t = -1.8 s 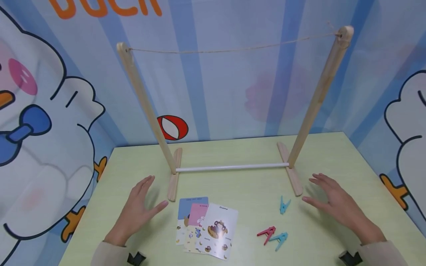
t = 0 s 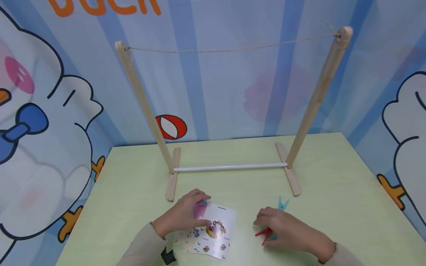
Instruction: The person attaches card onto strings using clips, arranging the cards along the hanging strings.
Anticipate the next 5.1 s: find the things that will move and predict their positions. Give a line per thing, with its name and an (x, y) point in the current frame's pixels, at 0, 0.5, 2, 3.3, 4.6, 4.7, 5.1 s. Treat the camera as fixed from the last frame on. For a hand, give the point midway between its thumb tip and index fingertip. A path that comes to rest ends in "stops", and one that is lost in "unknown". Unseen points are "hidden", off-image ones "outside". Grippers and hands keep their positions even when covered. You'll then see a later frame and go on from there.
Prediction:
white monkey card: (216, 231) (216, 231) (215, 231) (215, 229) (221, 218) (222, 217) (224, 208)
red clothespin: (266, 233) (264, 239) hidden (259, 225) (269, 208) (270, 206) (277, 197)
left hand: (210, 204) (213, 206) (214, 206) (211, 201) (212, 198) (213, 197) (215, 190)
right hand: (256, 226) (255, 229) (255, 230) (251, 222) (264, 198) (266, 196) (273, 187)

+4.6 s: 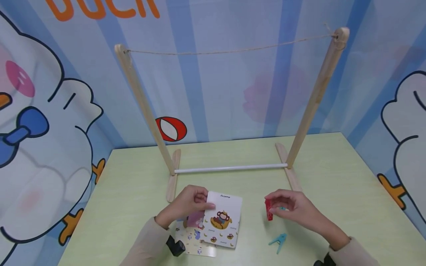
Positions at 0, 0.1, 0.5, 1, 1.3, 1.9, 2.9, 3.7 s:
white monkey card: (222, 219) (223, 218) (224, 209) (227, 199) (229, 191) (234, 178) (245, 156) (258, 142)
red clothespin: (269, 209) (271, 207) (277, 198) (283, 188) (286, 182) (290, 172) (301, 155) (312, 126)
left hand: (212, 199) (213, 198) (215, 191) (217, 183) (219, 176) (223, 164) (231, 144) (242, 131)
right hand: (264, 199) (266, 196) (273, 188) (280, 178) (283, 174) (289, 164) (299, 149) (312, 123)

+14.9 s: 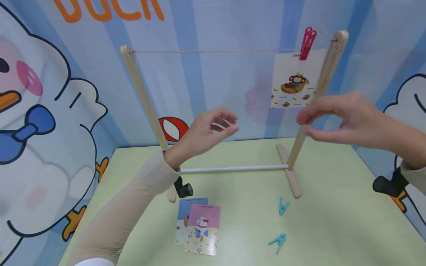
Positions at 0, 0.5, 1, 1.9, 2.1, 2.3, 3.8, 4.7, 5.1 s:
left hand: (235, 126) (223, 140) (216, 156) (210, 176) (209, 181) (210, 183) (202, 200) (200, 203) (200, 204)
right hand: (296, 130) (292, 150) (287, 168) (279, 198) (277, 207) (276, 213) (269, 236) stops

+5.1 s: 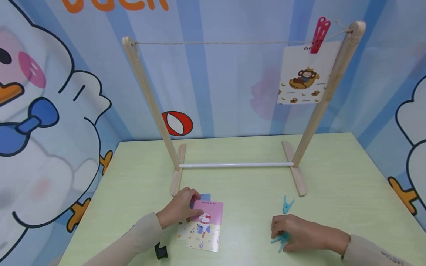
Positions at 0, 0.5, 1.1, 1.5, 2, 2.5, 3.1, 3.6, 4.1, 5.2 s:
pink and yellow Hello Kitty card: (205, 225) (204, 225) (204, 225) (204, 225) (203, 224) (203, 223) (203, 221) (205, 219) (205, 217) (212, 194)
turquoise clothespin: (282, 239) (282, 239) (280, 240) (279, 240) (278, 237) (276, 234) (275, 230) (275, 228) (275, 227) (276, 213)
left hand: (203, 200) (203, 200) (202, 200) (202, 200) (202, 199) (200, 197) (199, 196) (200, 196) (202, 195) (206, 175)
right hand: (271, 237) (271, 238) (268, 237) (268, 234) (268, 231) (270, 228) (270, 224) (270, 223) (270, 222) (271, 207)

